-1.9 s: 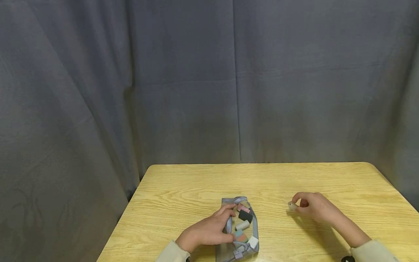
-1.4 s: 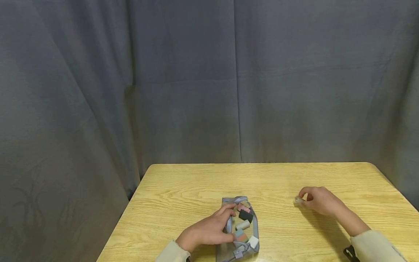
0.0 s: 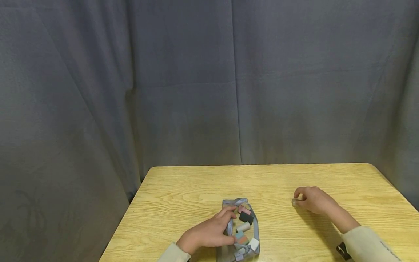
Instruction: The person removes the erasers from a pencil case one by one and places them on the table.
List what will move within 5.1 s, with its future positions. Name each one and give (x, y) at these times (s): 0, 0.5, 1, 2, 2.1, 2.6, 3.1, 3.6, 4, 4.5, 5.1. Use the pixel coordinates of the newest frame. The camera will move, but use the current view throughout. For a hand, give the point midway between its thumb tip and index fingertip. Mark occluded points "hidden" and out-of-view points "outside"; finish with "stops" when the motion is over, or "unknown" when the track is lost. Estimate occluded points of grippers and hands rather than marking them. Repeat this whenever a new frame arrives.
right hand: (289, 198) (285, 196) (279, 197) (266, 208) (265, 209) (262, 217) (258, 225) (256, 230) (254, 232) (253, 234) (253, 236)

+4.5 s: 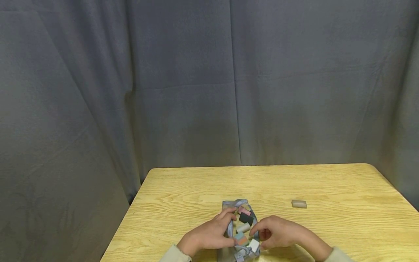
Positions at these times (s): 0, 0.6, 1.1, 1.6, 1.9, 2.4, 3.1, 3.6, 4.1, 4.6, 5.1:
white rectangular eraser: (254, 245) (254, 245) (254, 245) (254, 245) (254, 245) (256, 244) (257, 241) (260, 234) (268, 230) (277, 226) (283, 220)
right hand: (253, 235) (253, 237) (252, 239) (253, 238) (253, 238) (256, 238) (259, 232) (263, 226) (271, 221) (279, 218) (285, 214)

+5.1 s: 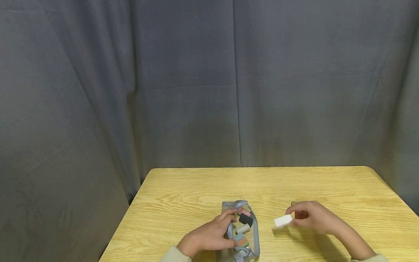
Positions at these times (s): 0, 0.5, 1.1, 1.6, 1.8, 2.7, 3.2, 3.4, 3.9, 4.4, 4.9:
white rectangular eraser: (283, 221) (289, 216) (295, 215) (298, 213) stops
right hand: (285, 215) (289, 211) (296, 209) (299, 208) (300, 208) (301, 209) (302, 210) (302, 210) (302, 211) (300, 207) (295, 205)

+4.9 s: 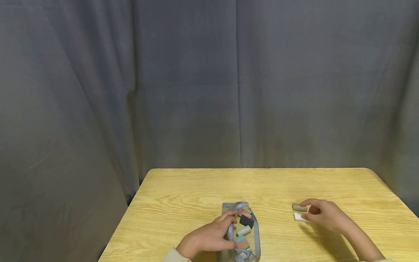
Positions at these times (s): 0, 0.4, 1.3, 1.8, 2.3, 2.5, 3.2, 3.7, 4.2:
right hand: (296, 207) (290, 206) (277, 208) (272, 211) (264, 212) (262, 213) (254, 218) (251, 220) (249, 221)

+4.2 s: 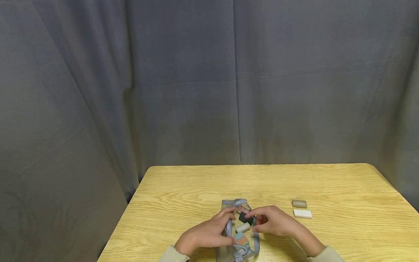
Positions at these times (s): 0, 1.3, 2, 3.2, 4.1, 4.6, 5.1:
pale grey rounded eraser: (243, 228) (243, 228) (243, 228) (244, 227) (248, 224) (254, 222) (260, 219)
right hand: (248, 218) (245, 221) (246, 223) (247, 222) (250, 218) (255, 216) (261, 214)

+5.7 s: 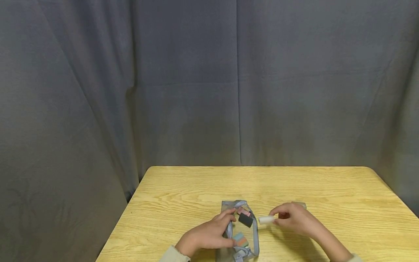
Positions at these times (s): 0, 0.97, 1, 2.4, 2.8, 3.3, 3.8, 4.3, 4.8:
pale grey rounded eraser: (267, 219) (280, 220) (281, 220) (299, 222) (303, 224) (306, 226) stops
right hand: (268, 215) (281, 216) (282, 216) (300, 217) (304, 218) (307, 220) stops

